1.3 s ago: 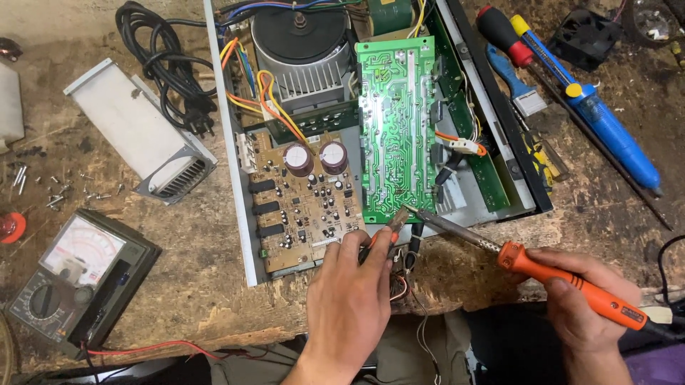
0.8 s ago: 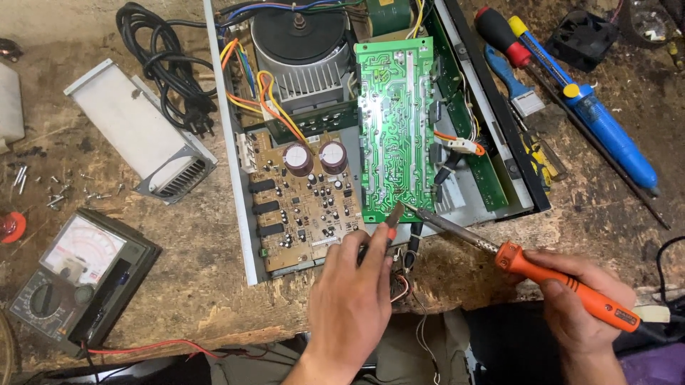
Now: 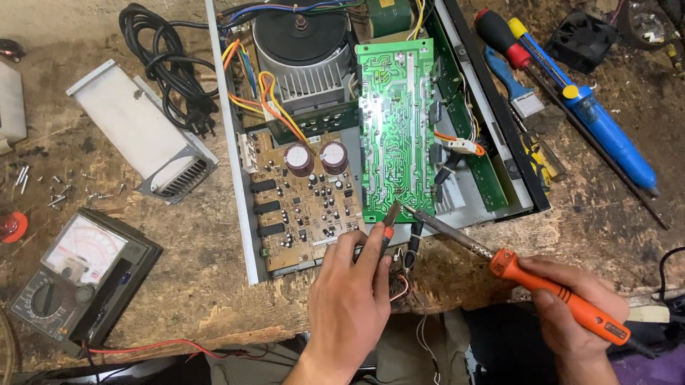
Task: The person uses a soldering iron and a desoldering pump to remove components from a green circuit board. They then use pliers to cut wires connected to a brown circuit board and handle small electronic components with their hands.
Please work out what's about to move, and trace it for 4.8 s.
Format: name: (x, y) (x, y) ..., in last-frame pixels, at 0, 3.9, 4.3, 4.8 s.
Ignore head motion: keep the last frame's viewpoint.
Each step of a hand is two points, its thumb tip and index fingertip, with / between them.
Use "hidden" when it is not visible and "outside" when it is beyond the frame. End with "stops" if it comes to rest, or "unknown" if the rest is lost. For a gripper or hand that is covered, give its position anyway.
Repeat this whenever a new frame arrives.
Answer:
orange soldering iron: (526, 275) outside stops
orange and black utility knife: (385, 234) (597, 146) stops
left hand: (388, 260)/(380, 228) outside (412, 173)/(366, 140) (385, 184)/(355, 142)
right hand: (540, 291)/(534, 264) (645, 177)/(660, 157) (427, 244)/(448, 200) (436, 227)/(444, 203)

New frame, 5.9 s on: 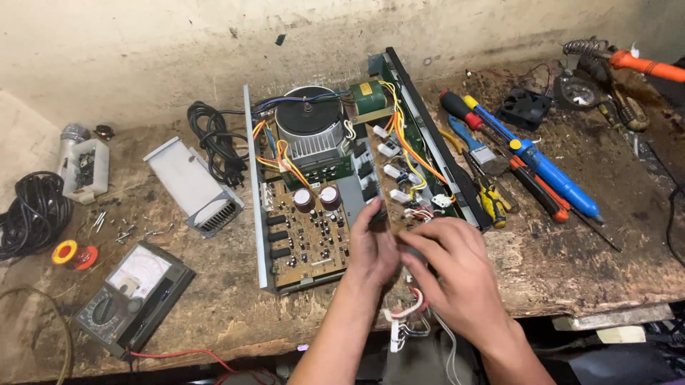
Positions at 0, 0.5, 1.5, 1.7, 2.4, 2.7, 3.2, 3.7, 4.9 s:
dark-handled long-nose pliers: hidden (465, 179) (465, 179) (465, 179) (465, 179) (469, 166) (478, 143) (547, 104) (447, 205)
yellow and black screwdriver: (490, 204) (490, 204) (497, 197) (505, 190) (468, 176) stops
left hand: (380, 200)/(389, 199) (369, 204)/(384, 204) (359, 199)/(388, 192) (359, 199)/(389, 193) (360, 198)/(391, 191) (359, 191)/(389, 188) (357, 197)/(388, 191) stops
right hand: (406, 256)/(404, 235) (448, 280)/(434, 267) (493, 213)/(506, 191) (504, 200)/(518, 190) (502, 185)/(502, 178) (474, 182)/(467, 174) (496, 136)/(512, 132) (559, 124)/(547, 136) (464, 220)/(459, 202)

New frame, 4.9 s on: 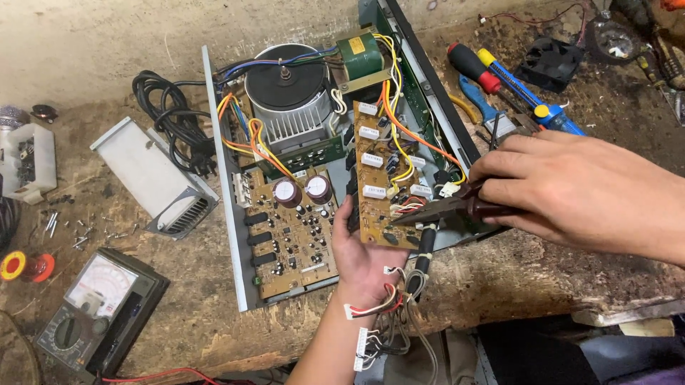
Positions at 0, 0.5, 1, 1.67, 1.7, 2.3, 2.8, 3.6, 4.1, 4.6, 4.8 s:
dark-handled long-nose pliers: (466, 204) (470, 209) (478, 218) (480, 214) (480, 214) (495, 227) (488, 222) (480, 219) (478, 222) (488, 218) (511, 214)
left hand: (349, 198)/(388, 190) (349, 200)/(389, 193) (354, 202)/(385, 195) (357, 202)/(381, 194) (357, 202)/(381, 192) (368, 201)/(382, 198) (362, 202)/(374, 199) (353, 201)/(384, 192) (355, 202)/(381, 194) (355, 202)/(385, 196) (355, 202)/(385, 198)
right hand: (490, 227)/(482, 202) (503, 227)/(497, 203) (495, 238)/(510, 217) (516, 231)/(510, 211) (520, 231)/(510, 210) (519, 250)/(521, 227) (506, 245)/(509, 220) (519, 236)/(509, 218) (523, 238)/(510, 227) (538, 238)/(521, 216) (532, 243)/(542, 218)

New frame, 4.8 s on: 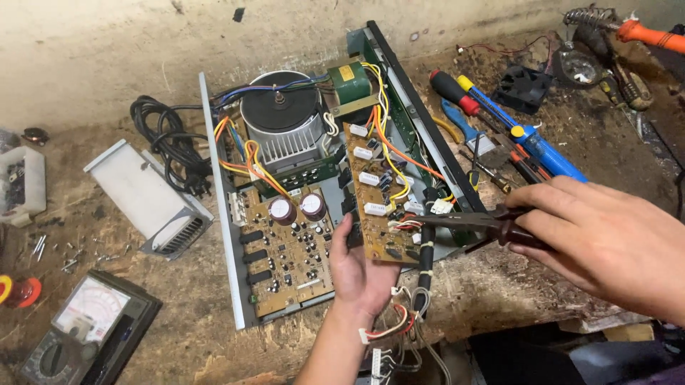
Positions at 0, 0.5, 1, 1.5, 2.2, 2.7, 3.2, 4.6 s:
green and brown circuit board: (383, 194) (383, 194) (382, 195) (384, 194) (380, 171) (378, 187) (381, 184) (319, 131)
dark-handled long-nose pliers: (495, 226) (482, 234) (492, 230) (537, 191) (506, 192) stops
left hand: (349, 218)/(378, 213) (350, 218)/(383, 212) (351, 218)/(381, 208) (351, 215)/(383, 202) (421, 204)/(353, 176) (371, 205)/(364, 204) (361, 206)/(370, 200) (226, 155)/(227, 147)
right hand: (515, 252)/(522, 228) (506, 259)/(508, 235) (509, 253)/(513, 232) (541, 207)/(551, 198) (507, 213)/(522, 202) (437, 272)/(435, 250) (426, 260)/(422, 251) (261, 124)/(259, 125)

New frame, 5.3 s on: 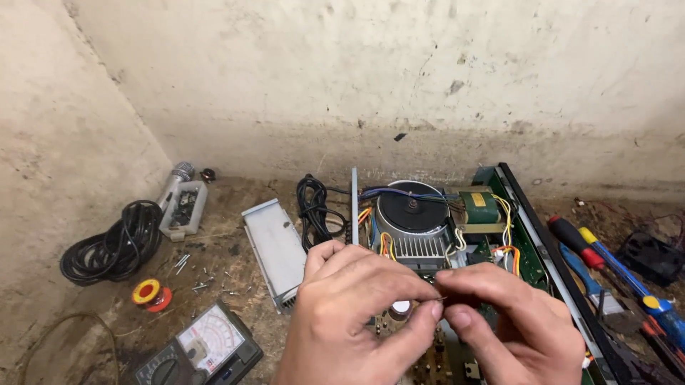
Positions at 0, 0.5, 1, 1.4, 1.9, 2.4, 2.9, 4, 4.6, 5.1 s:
left hand: (437, 299)/(430, 303) (457, 285)/(455, 281) (482, 282)/(477, 291) (467, 277)/(466, 286) (468, 271)/(458, 256) (483, 282)/(480, 288) (479, 280)/(482, 290) (461, 274)/(457, 279) (469, 284)/(463, 286) (469, 281)/(467, 285)
right hand: (451, 309)/(450, 280) (484, 296)/(473, 291) (489, 300)/(481, 290) (492, 296)/(482, 290) (493, 296)/(480, 289) (487, 296)/(477, 293) (483, 296)/(476, 297) (472, 279)/(473, 277) (481, 291)/(475, 286) (485, 296)/(483, 286)

